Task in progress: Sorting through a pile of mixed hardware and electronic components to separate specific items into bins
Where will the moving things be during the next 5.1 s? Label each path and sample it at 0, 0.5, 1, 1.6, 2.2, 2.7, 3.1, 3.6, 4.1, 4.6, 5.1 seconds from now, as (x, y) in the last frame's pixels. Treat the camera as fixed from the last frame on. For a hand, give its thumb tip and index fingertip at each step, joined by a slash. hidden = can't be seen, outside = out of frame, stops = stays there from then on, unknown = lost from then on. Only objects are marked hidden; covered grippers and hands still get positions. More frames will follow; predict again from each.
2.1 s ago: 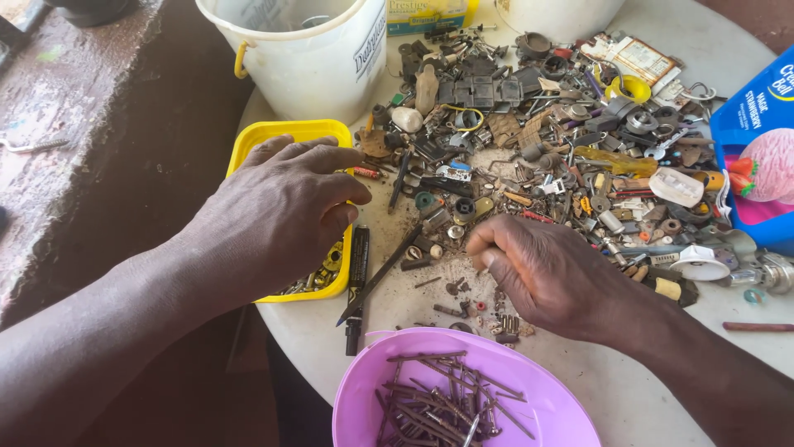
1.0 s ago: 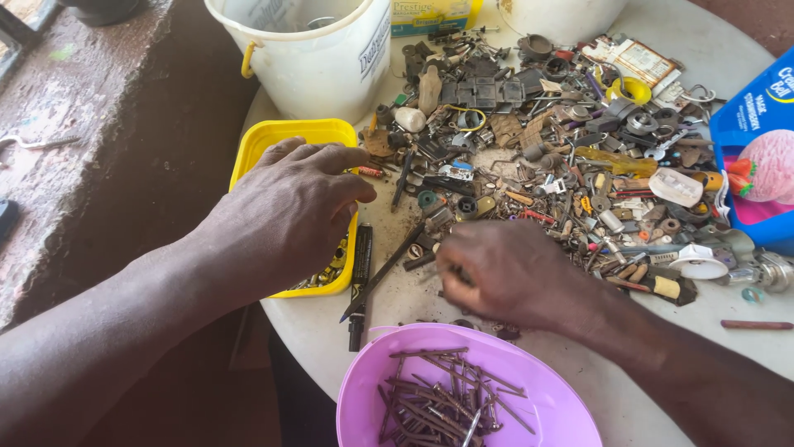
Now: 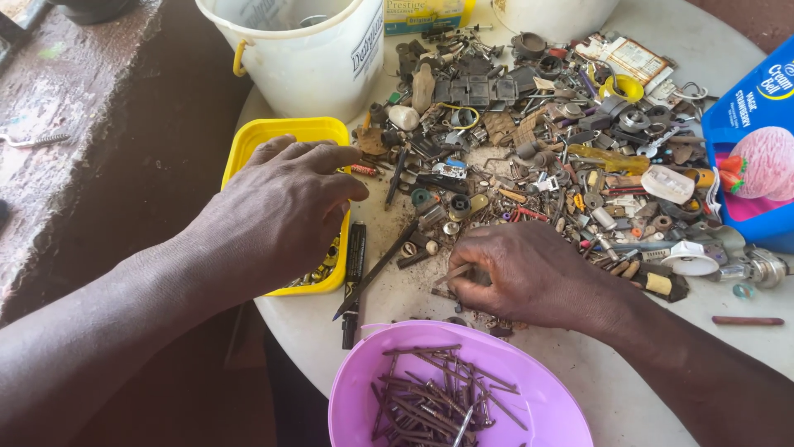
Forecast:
short grey metal pin: (453, 273) (475, 273) hidden hidden hidden hidden hidden (530, 240) (525, 241) (522, 238) (553, 214)
right hand: (455, 281)/(457, 280) (490, 267)/(454, 261) (479, 278)/(457, 278) (499, 264)/(481, 253) (530, 269)/(521, 269) (565, 236)/(560, 239) (578, 248)/(566, 257) (522, 246)/(506, 239) (529, 252)/(515, 247) (528, 247)/(526, 242) (546, 229)/(541, 226)

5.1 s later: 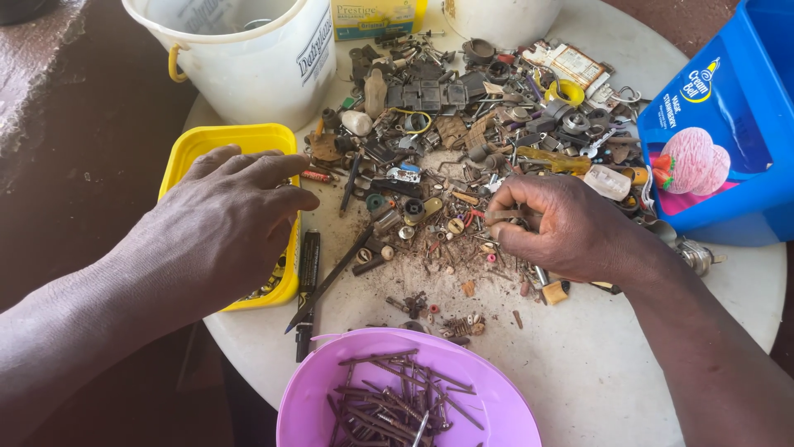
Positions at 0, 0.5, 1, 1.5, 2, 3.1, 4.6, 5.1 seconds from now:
short grey metal pin: (505, 215) (470, 255) (490, 249) (510, 242) hidden hidden hidden hidden
left hand: (291, 225)/(316, 208) (290, 224)/(315, 208) (289, 226)/(314, 209) (289, 224)/(313, 208) (342, 227)/(361, 219) (373, 243)/(343, 253) outside (454, 230)/(450, 216)
right hand: (499, 229)/(494, 227) (480, 259)/(467, 256) (472, 373)/(458, 367) (505, 249)/(498, 244) (481, 244)/(485, 255) (442, 172)/(444, 171) (497, 156)/(488, 146) (463, 222)/(473, 201)

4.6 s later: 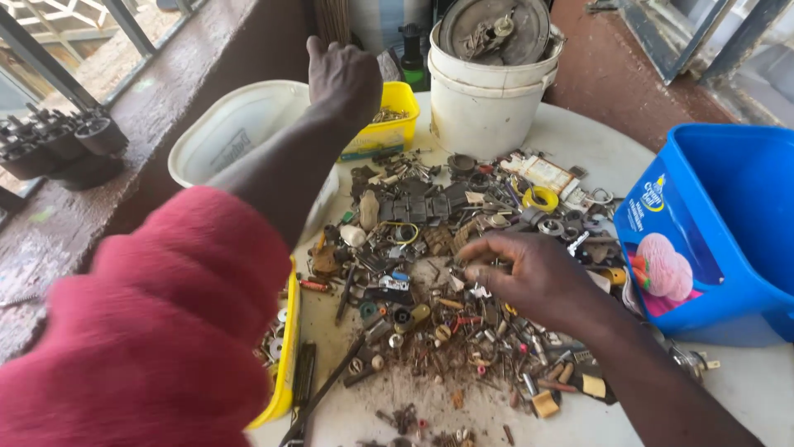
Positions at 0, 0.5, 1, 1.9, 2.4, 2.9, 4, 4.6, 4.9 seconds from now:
short grey metal pin: hidden hidden hidden hidden (480, 305) (469, 305) hidden (434, 394) (495, 293)
thin rusty nail: hidden (405, 344) (392, 424) hidden hidden hidden hidden hidden hidden
left hand: (359, 69)/(366, 86) (414, 360)/(412, 345) (381, 424)/(380, 423) outside outside outside outside stops
right hand: (469, 271)/(463, 259) (431, 344)/(439, 323) (436, 351)/(430, 336) (498, 298)/(490, 295) (473, 322)/(463, 322) (454, 319)/(457, 322) (444, 333)/(443, 331) (424, 406)/(419, 407) (481, 309)/(479, 306)

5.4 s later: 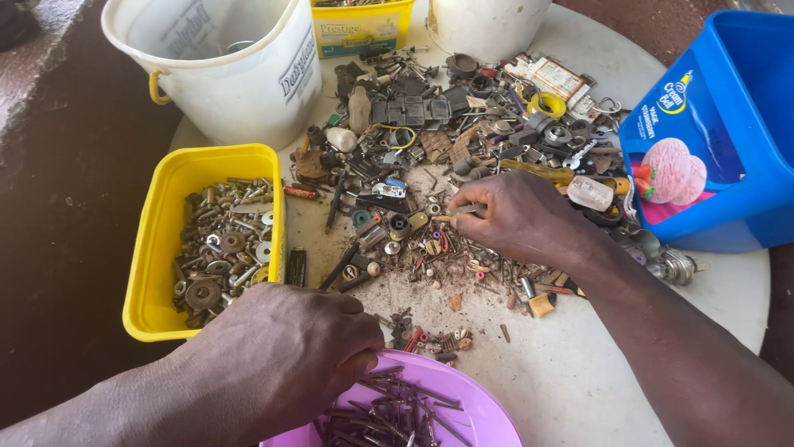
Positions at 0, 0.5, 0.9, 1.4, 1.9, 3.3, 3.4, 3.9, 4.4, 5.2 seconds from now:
small tan stick-shaped component: (443, 219) (453, 213) (418, 304) (410, 307) (410, 310) (408, 308) (409, 308) (420, 300) (415, 285) (428, 332)
short grey metal pin: (468, 209) (476, 199) (444, 274) hidden hidden hidden hidden hidden hidden (508, 195)
left hand: (373, 357)/(353, 365) (379, 356)/(350, 364) (398, 325)/(398, 284) (397, 315)/(401, 313) (393, 303)/(387, 299) (364, 316)/(360, 325) (360, 315)/(361, 323) (351, 306)/(370, 302) (354, 315)/(377, 308) (380, 358)/(367, 364)
right hand: (458, 218)/(453, 217) (468, 214)/(470, 218) (434, 307)/(430, 305) (417, 305)/(402, 308) (418, 299)/(416, 319) (424, 291)/(425, 317) (424, 290)/(427, 321) (432, 283)/(432, 314) (438, 283)/(434, 290) (483, 212)/(479, 216)

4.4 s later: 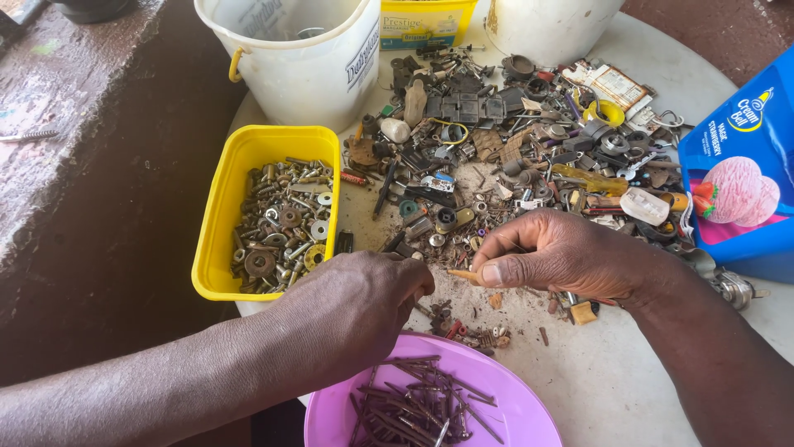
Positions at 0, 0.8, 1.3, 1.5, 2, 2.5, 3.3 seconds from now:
small tan stick-shaped component: (465, 274) (476, 321) stops
short grey metal pin: hidden (564, 197) (501, 274) (514, 226) (552, 186) (525, 196) hidden
left hand: (402, 297)/(423, 294) (428, 339)/(413, 344) (426, 336)/(405, 346) stops
right hand: (485, 275)/(478, 283) (538, 211)/(530, 215) (494, 282)/(483, 283) (515, 240)/(490, 224) (521, 195)/(513, 189) (514, 207)/(503, 193) (492, 274)/(473, 269)

